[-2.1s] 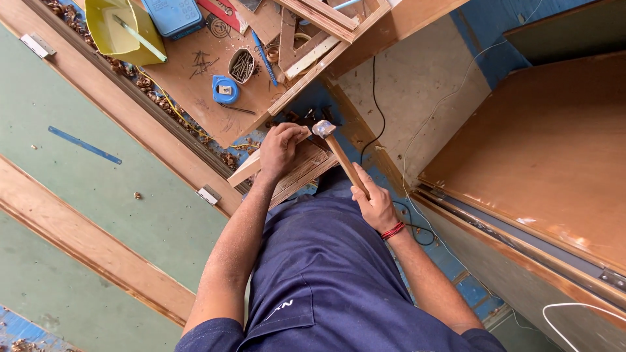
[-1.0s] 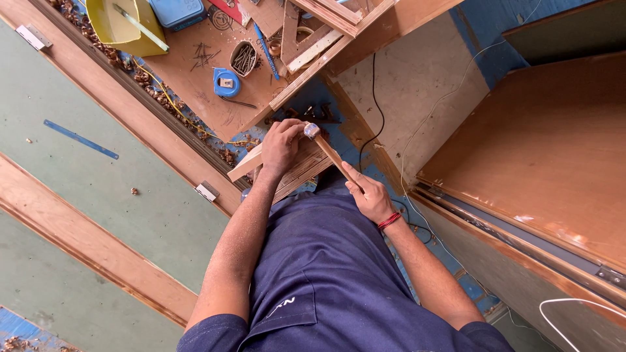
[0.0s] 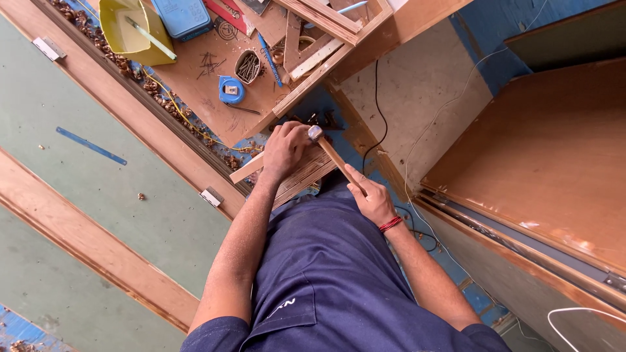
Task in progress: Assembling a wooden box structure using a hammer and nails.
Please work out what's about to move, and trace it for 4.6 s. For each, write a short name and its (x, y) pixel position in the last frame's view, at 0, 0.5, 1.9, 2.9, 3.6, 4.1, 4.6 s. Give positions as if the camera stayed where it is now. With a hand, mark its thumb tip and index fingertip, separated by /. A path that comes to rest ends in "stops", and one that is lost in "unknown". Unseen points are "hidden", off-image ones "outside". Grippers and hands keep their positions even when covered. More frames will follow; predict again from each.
wooden-handled hammer: (335, 158) (349, 150) (343, 161) (351, 158) (339, 163) (350, 169) (359, 171)
right hand: (349, 185)/(349, 163) (355, 179)/(358, 156) (354, 190)/(357, 168) (358, 188)/(367, 166) (351, 184)/(350, 165) (356, 190)/(363, 174) (358, 187)/(360, 174)

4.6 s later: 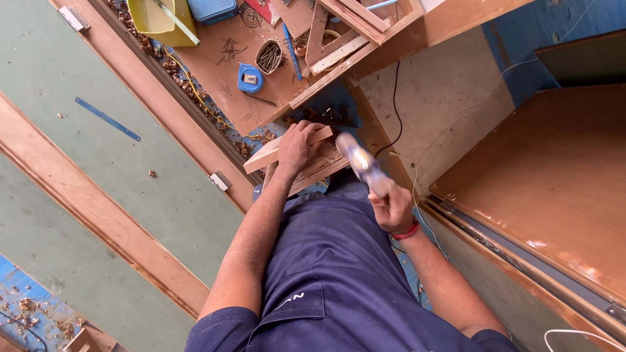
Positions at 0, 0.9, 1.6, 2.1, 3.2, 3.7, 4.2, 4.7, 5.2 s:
wooden-handled hammer: (373, 178) (360, 145) (366, 147) (377, 142) (355, 108) (358, 115) (360, 107) (350, 98) (356, 117)
plywood board with wooden edge strip: (284, 148) (283, 146) (287, 133) (280, 125) (266, 102) (271, 112) (269, 106) (264, 112) (266, 113)
left hand: (319, 143)/(321, 126) (315, 147)/(320, 128) (315, 146)/(314, 124) (304, 133)/(305, 120) (278, 106)/(269, 97) (283, 118)/(273, 106) (287, 109)/(262, 84) (279, 112)/(260, 87) (276, 114)/(263, 89)
right hand: (370, 194)/(373, 181) (364, 167)/(366, 165) (376, 159)/(381, 156) (393, 134)/(396, 131) (363, 107)/(376, 102) (365, 116)/(375, 106) (368, 110)/(378, 102) (359, 98)/(368, 90) (362, 114)/(366, 103)

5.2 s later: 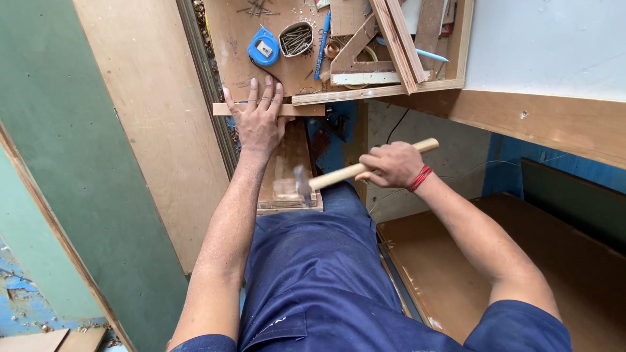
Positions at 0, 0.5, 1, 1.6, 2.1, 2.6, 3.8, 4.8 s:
wooden-handled hammer: (350, 172) (357, 160) (363, 174) (360, 189) (360, 181) (353, 191) (361, 205) (364, 172)
plywood board with wooden edge strip: (269, 110) (269, 111) (264, 112) (274, 147) (276, 145) (281, 139) (279, 139) (277, 145)
left hand: (279, 116)/(279, 85) (280, 118)/(281, 86) (288, 121)/(283, 98) (309, 165)/(312, 152) (308, 166)/(313, 156) (304, 166)/(306, 150) (309, 160)/(308, 150) (315, 165)/(316, 151)
right hand: (357, 176)/(367, 164) (365, 163)/(382, 156) (368, 184)/(378, 185) (364, 203)/(368, 203) (360, 199)/(364, 198) (357, 205)/(362, 204) (361, 213)/(361, 210) (362, 185)/(367, 197)

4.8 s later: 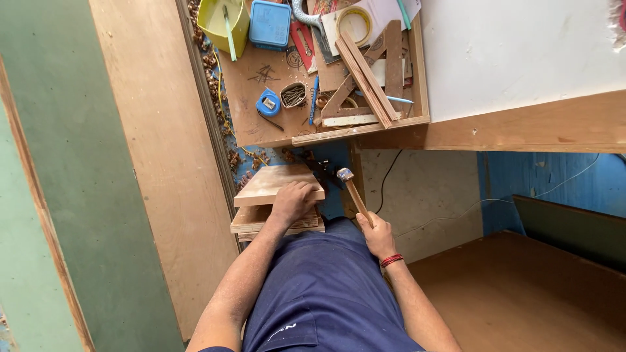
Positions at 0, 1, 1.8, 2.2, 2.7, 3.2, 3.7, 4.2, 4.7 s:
wooden-handled hammer: (359, 202) (367, 198) (339, 202) (327, 197) (324, 188) (326, 185) (324, 187) (320, 180) (319, 176)
plywood board with wooden edge strip: (279, 186) (292, 184) (275, 169) (271, 166) (274, 167) (272, 170) (273, 173) (272, 168) (270, 165)
left hand: (314, 201)/(314, 189) (275, 198)/(274, 185) (267, 197)/(270, 185) (265, 200)/(269, 186) (259, 197)/(262, 181) (247, 195)/(249, 179) (248, 190)/(250, 176) (246, 59)/(245, 56) (248, 61)/(243, 62)
right hand: (359, 213)/(364, 226) (366, 210)/(366, 224) (327, 206)/(337, 198) (314, 195)/(316, 188) (316, 186)/(317, 184) (317, 182)/(319, 179) (316, 179)/(317, 177) (312, 171)/(313, 170) (310, 169)/(311, 166)

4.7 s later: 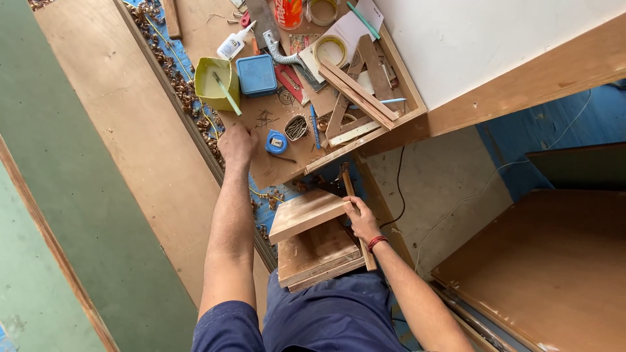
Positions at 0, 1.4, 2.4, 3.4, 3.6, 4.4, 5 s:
wooden-handled hammer: (355, 207) (372, 268) (359, 253) (350, 246) (350, 242) (347, 243) (352, 244)
plywood board with wooden edge strip: (307, 214) (313, 226) (312, 222) stops
left hand: (253, 131)/(248, 133) (322, 222)/(325, 216) (319, 217)/(321, 207) (318, 215)/(319, 206) (316, 215)/(319, 205) (316, 217)/(319, 204) (318, 217)/(314, 199)
right hand: (345, 204)/(343, 200) (372, 285)/(381, 292) (367, 286)/(364, 274) (361, 275)/(361, 256) (360, 270)/(361, 253) (357, 269)/(358, 254) (363, 274)/(360, 266)

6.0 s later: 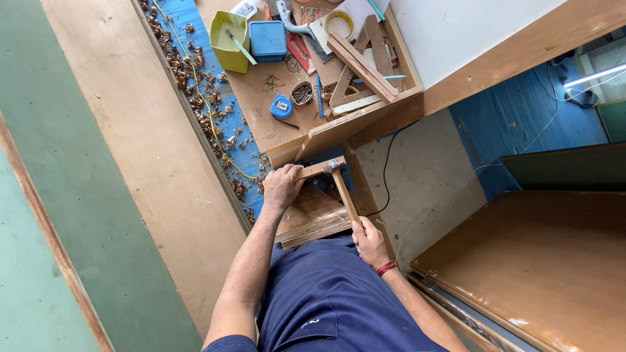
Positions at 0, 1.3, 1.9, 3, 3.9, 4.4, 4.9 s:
wooden-handled hammer: (346, 198) (339, 191) (361, 206) (349, 208) (363, 199) (357, 191) (340, 195)
right hand: (354, 222)/(349, 221) (348, 218)/(345, 212) (358, 224)/(356, 220) (352, 224)/(353, 223) (360, 221)/(356, 223) (357, 212)/(355, 217) (346, 211)/(348, 209)

